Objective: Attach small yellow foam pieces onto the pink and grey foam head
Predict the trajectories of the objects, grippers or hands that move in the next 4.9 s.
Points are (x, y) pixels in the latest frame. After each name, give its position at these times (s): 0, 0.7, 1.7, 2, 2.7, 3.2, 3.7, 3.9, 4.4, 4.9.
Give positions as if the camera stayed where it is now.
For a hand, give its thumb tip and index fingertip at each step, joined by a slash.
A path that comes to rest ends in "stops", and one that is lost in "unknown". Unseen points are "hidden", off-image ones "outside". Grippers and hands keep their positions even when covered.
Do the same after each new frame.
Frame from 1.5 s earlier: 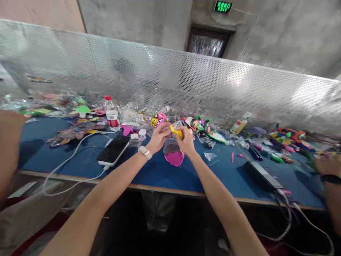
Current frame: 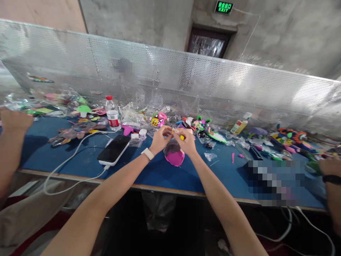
yellow foam clay piece: (182, 137) (180, 138) (186, 135) (187, 135) (178, 132) (177, 131) (178, 130) (179, 129) (179, 130) (180, 133)
right hand: (175, 133)/(176, 136) (172, 135)/(175, 139) (179, 131)/(181, 135) (180, 130)/(183, 134) (174, 134)/(177, 130) (176, 132)/(177, 127) (177, 131)/(181, 125) (179, 130)/(181, 125) (179, 130)/(179, 126) (181, 129)/(181, 130)

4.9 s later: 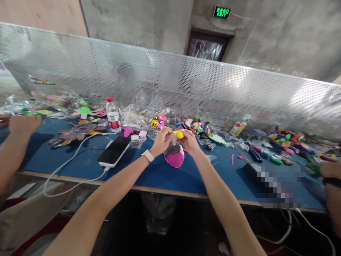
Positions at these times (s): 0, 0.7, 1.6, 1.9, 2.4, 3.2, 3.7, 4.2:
small clear plastic wrapper: (173, 137) (167, 133) (166, 132) (166, 132) (168, 134) (172, 138) stops
left hand: (175, 133)/(173, 136) (168, 128)/(166, 133) (169, 129)/(168, 133) (169, 128)/(168, 133) (171, 132)/(169, 134) (174, 132)/(172, 136) (176, 137)/(174, 135) (174, 135)/(173, 135)
right hand: (180, 131)/(181, 132) (186, 131)/(184, 128) (181, 129)/(178, 133) (173, 136)/(174, 134) (171, 137)/(172, 138) (176, 135)/(174, 132) (177, 134)/(176, 134) (175, 135)/(173, 135)

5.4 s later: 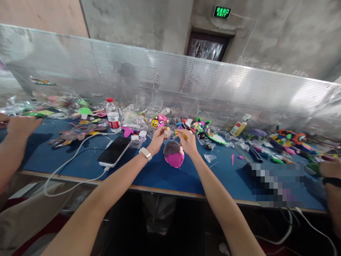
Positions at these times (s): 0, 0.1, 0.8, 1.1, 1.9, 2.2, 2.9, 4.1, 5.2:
yellow foam clay piece: (183, 136) (182, 138) (182, 137) (183, 137) (181, 139) (182, 138) (182, 136) (189, 133) (174, 133)
small clear plastic wrapper: (168, 132) (168, 132) (174, 136) (174, 137) (174, 139) (174, 139) (173, 139) (173, 139) (171, 137)
left hand: (170, 131)/(168, 131) (170, 132)/(168, 131) (175, 136)/(173, 133) (174, 138)/(174, 134) (172, 134)/(173, 135) (171, 135)/(173, 136) (171, 134)/(173, 136) (172, 133)/(172, 135) (169, 132)/(171, 131)
right hand: (179, 132)/(175, 131) (181, 132)/(176, 133) (177, 135)/(175, 135) (178, 136)/(177, 137) (176, 136)/(173, 133) (177, 137)/(173, 134) (176, 135)/(175, 136) (183, 135)/(184, 132) (175, 135)/(172, 130)

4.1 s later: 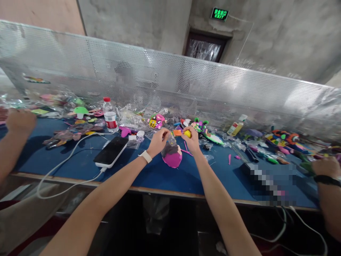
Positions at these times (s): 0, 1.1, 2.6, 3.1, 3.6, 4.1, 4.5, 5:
yellow foam clay piece: (188, 134) (172, 134) (176, 134) (177, 133) (180, 132) (178, 138) stops
small clear plastic wrapper: (171, 139) (169, 137) (171, 134) (171, 136) (168, 132) (173, 132) stops
left hand: (170, 133)/(170, 135) (167, 132)/(169, 131) (171, 136)/(171, 133) (168, 132)/(167, 130) (165, 129)/(165, 128) (170, 133)/(171, 128) (173, 136)/(168, 129) (170, 132)/(168, 129)
right hand: (181, 135)/(182, 133) (173, 135)/(170, 131) (175, 134)/(172, 129) (177, 133)/(174, 127) (183, 129)/(178, 130) (176, 130)/(176, 134) stops

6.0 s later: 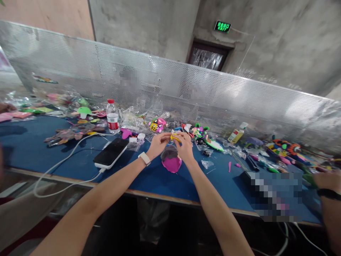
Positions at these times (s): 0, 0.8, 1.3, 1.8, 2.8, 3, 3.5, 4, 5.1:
yellow foam clay piece: (175, 138) (185, 132) (183, 139) (181, 140) (187, 134) (189, 136) (192, 141) (185, 143) (177, 143)
small clear plastic wrapper: (173, 135) (171, 133) (172, 137) (174, 136) (183, 130) (185, 129) (186, 136) (164, 116) (164, 116)
left hand: (171, 140)/(173, 135) (170, 137)/(166, 129) (171, 135)/(168, 134) (165, 131)/(170, 127) (178, 151)/(184, 141) (178, 150)/(184, 139) (171, 143)/(176, 139) (164, 140)/(167, 139) (177, 148)/(180, 137)
right hand: (175, 138)/(171, 135) (186, 134)/(182, 127) (175, 138)/(176, 137) (176, 139)/(176, 138) (187, 134)/(184, 133) (186, 134)/(188, 131) (188, 135)/(190, 139) (181, 133)/(181, 137) (179, 137)/(178, 134)

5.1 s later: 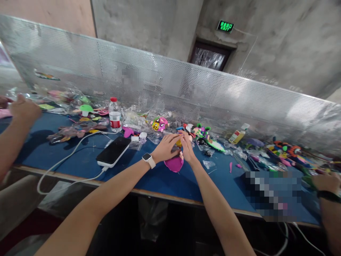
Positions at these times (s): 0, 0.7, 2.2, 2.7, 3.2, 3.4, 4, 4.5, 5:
yellow foam clay piece: (179, 143) (172, 139) (171, 141) (172, 140) (174, 138) (174, 138) (175, 139) (175, 140) (178, 137)
left hand: (179, 148)/(182, 137) (173, 137)/(174, 136) (170, 142)/(172, 142) (169, 142)/(173, 141) (172, 140)/(175, 140) (173, 140)/(174, 140) (176, 143)/(175, 141) (177, 143)/(176, 142) (172, 136)/(173, 140)
right hand: (182, 137)/(180, 134) (184, 136)/(183, 130) (174, 145)/(171, 140) (174, 142)/(172, 137) (175, 139)/(174, 137) (177, 139)/(175, 137) (178, 138)/(176, 137) (179, 136)/(178, 141) (183, 133)/(179, 133)

